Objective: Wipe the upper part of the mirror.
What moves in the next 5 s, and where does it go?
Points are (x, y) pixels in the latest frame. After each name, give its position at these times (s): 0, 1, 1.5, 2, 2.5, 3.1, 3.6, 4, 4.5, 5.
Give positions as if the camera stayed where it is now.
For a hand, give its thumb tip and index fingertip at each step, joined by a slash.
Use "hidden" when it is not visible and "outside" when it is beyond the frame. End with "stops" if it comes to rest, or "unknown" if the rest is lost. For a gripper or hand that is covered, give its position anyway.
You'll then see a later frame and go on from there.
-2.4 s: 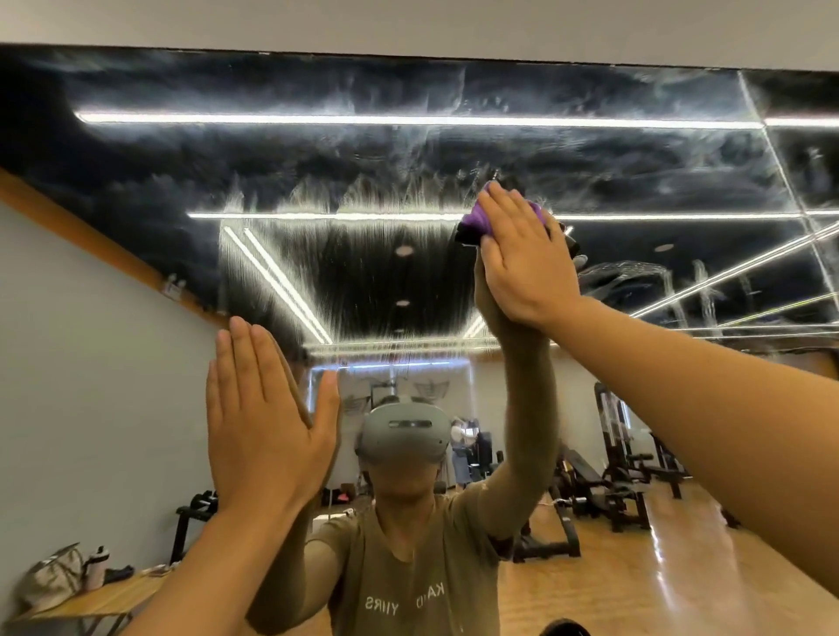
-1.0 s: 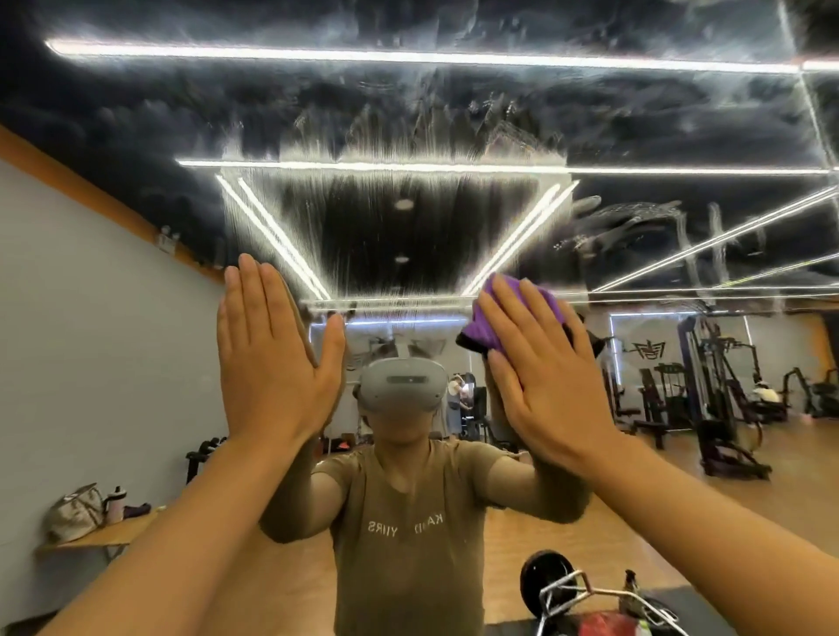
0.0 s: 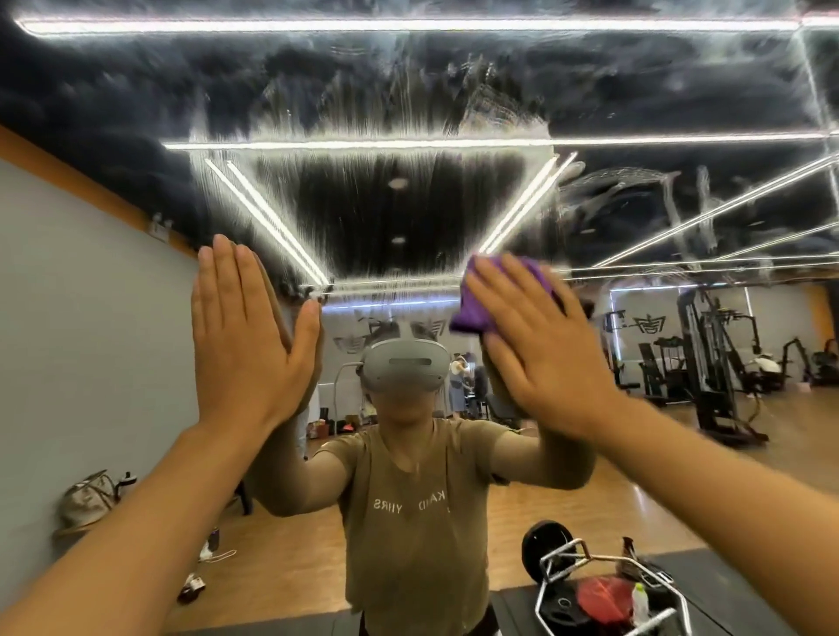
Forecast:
purple cleaning cloth: (506, 296) (504, 219) (495, 423) (487, 192) (456, 441) (438, 249) (400, 427) (437, 174) (374, 440) (338, 198)
left hand: (312, 296)/(231, 236) (309, 295)/(229, 238) (309, 296)/(230, 241) (308, 297)/(228, 239) (299, 311)/(236, 240) (284, 332)/(239, 263) (274, 339)/(240, 265) (268, 339)/(238, 269) (265, 343)/(238, 268) (235, 356)/(228, 286)
right hand: (488, 330)/(477, 270) (484, 249)/(475, 192) (504, 454)/(458, 417) (467, 211)/(459, 159) (473, 467)/(422, 437) (417, 280)/(408, 221) (407, 459)/(358, 417) (422, 197)/(409, 146) (368, 480)/(332, 424) (319, 230)/(304, 177)

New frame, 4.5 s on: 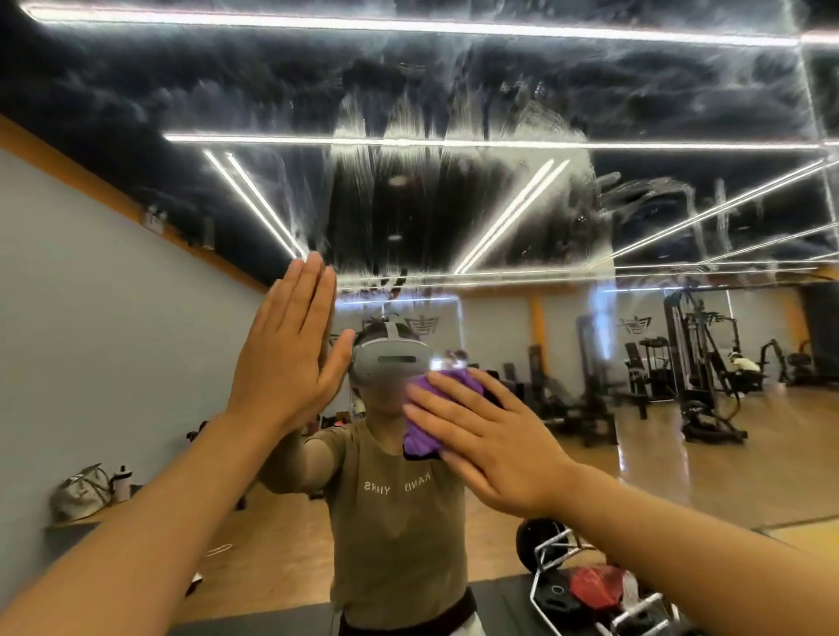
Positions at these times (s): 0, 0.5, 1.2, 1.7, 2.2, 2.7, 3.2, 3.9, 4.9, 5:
purple cleaning cloth: (444, 412) (413, 200) (400, 417) (342, 136) (333, 442) (322, 235) (309, 397) (329, 237) (407, 293) (418, 279)
left hand: (352, 326)/(326, 260) (323, 338)/(314, 276) (274, 328)/(241, 272) (269, 334)/(244, 275) (250, 340)/(242, 281) (250, 348)/(242, 289) (245, 348)/(237, 291) (249, 349)/(235, 290) (302, 368)/(239, 293) (300, 367)/(236, 294)
right hand: (441, 446)/(408, 398) (397, 228)/(380, 181) (412, 438)/(357, 421) (321, 155)/(305, 106) (348, 479)/(295, 443) (316, 264)/(288, 216) (304, 441)/(268, 390) (307, 263)/(299, 211) (389, 318)/(375, 270) (398, 297)/(394, 249)

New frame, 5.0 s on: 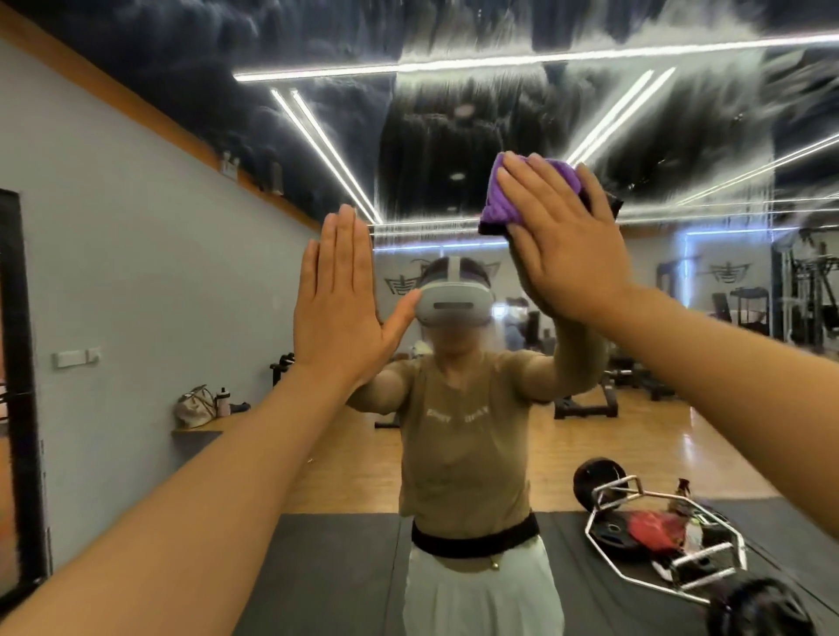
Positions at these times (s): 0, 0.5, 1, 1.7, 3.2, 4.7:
purple cleaning cloth: (536, 197) (528, 444) (585, 180) (574, 430) (654, 167) (712, 281)
left hand: (416, 287)/(353, 215) (435, 303)/(384, 248) (437, 310)/(382, 254) (455, 305)/(387, 259) (457, 321)/(435, 260) (457, 319)/(433, 259)
right hand: (515, 216)/(510, 165) (517, 475)/(489, 428) (566, 205)/(558, 151) (549, 459)/(539, 400) (618, 192)/(630, 136) (668, 303)/(695, 238)

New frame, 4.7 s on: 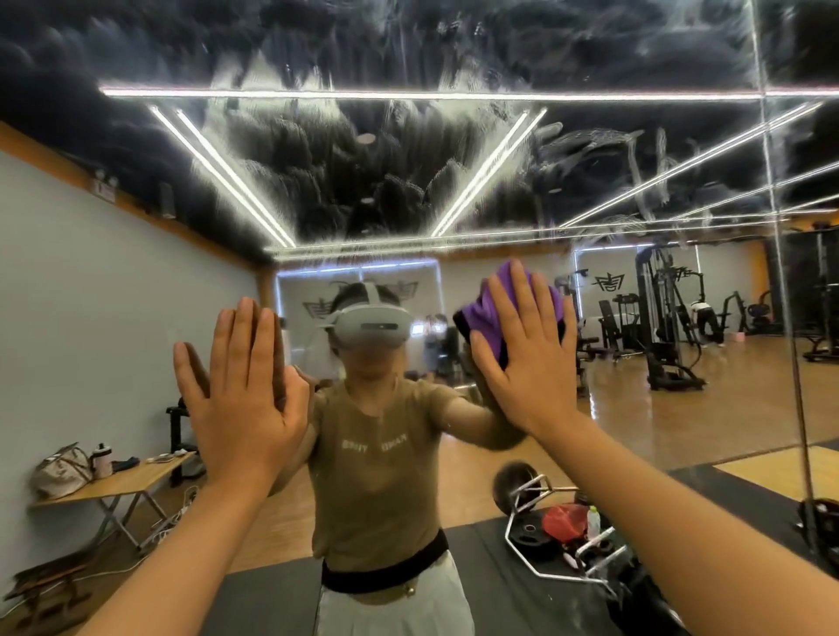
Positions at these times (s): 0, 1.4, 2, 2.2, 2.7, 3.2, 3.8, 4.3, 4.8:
purple cleaning cloth: (511, 311) (481, 482) (501, 298) (510, 399) (524, 438) (513, 378) (534, 482) (521, 358) (522, 504)
left hand: (282, 363)/(254, 304) (279, 363)/(253, 304) (309, 405)/(276, 347) (308, 402)/(274, 347) (308, 402)/(276, 347) (311, 415)/(278, 360) (316, 415)/(279, 365) (317, 414)/(278, 365) (316, 420)/(282, 365)
right hand: (479, 332)/(497, 274) (462, 512)/(444, 461) (476, 320)/(490, 263) (488, 420)/(497, 365) (504, 462)/(507, 404) (489, 406)/(496, 350) (515, 506)/(508, 449) (503, 381)/(510, 324) (508, 533)/(482, 483)

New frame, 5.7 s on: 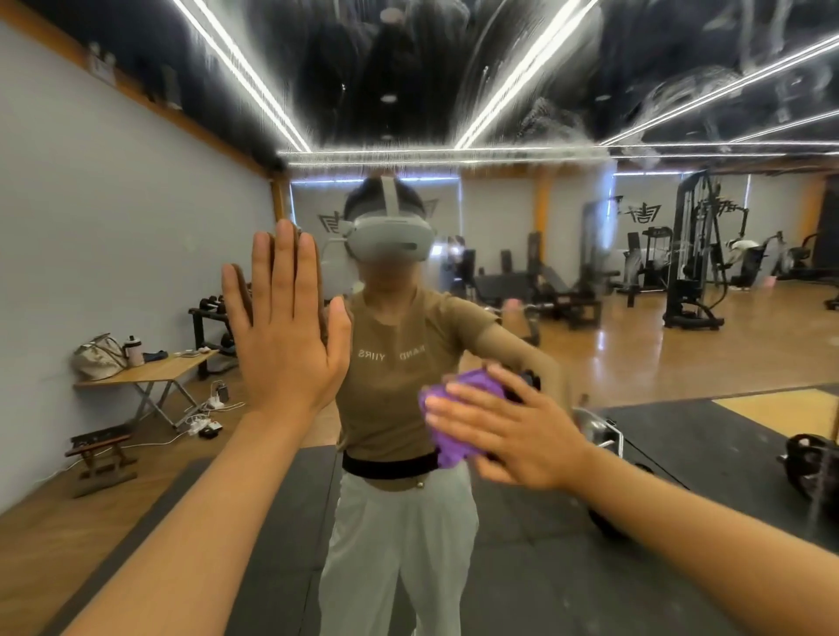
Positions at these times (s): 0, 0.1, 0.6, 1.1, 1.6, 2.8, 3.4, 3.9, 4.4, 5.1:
purple cleaning cloth: (465, 414) (474, 327) (458, 306) (449, 425) (407, 333) (347, 446) (318, 187) (293, 418) (274, 241) (265, 283)
left hand: (330, 292)/(294, 231) (329, 292)/(294, 231) (329, 292)/(293, 232) (326, 296)/(292, 233) (293, 306)/(291, 242) (256, 306)/(276, 251) (205, 282)/(205, 219) (199, 283)/(198, 217) (162, 295)/(169, 233) (168, 299)/(170, 236)
right hand: (463, 439)/(428, 397) (463, 353)/(440, 301) (438, 334)/(436, 274) (457, 446)/(415, 417) (391, 360)/(374, 307) (354, 474)/(303, 439) (289, 222)/(284, 151) (298, 447)/(249, 408) (248, 274)/(241, 201) (245, 311)/(228, 245)

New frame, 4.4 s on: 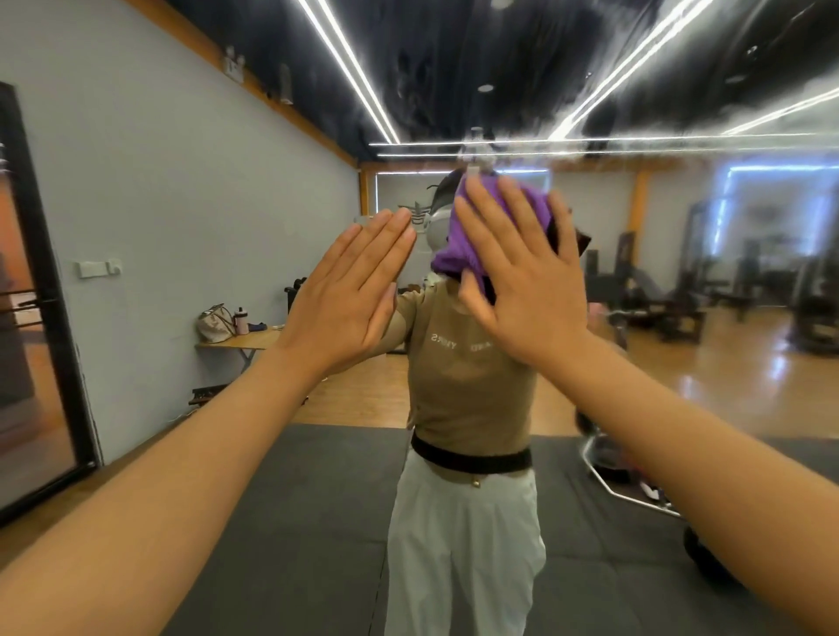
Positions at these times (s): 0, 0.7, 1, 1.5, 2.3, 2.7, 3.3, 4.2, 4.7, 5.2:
purple cleaning cloth: (497, 229) (482, 270) (489, 279) (465, 395) (442, 480) (477, 282) (442, 487) (455, 498) (533, 346) (510, 501)
left hand: (391, 275)/(402, 218) (393, 279)/(403, 220) (396, 279)/(403, 220) (408, 295)/(397, 234) (376, 364)/(361, 307) (375, 385)/(362, 328) (375, 405)/(359, 349) (392, 413)/(359, 357) (402, 420)/(359, 369) (426, 427)/(357, 372)
right hand: (466, 260)/(473, 190) (461, 295)/(451, 231) (462, 306)/(473, 240) (450, 422)/(431, 368) (426, 504)/(406, 460) (447, 303)/(459, 246) (427, 511)/(408, 464) (436, 523)/(421, 476) (499, 368)/(522, 313) (501, 519)/(482, 477)

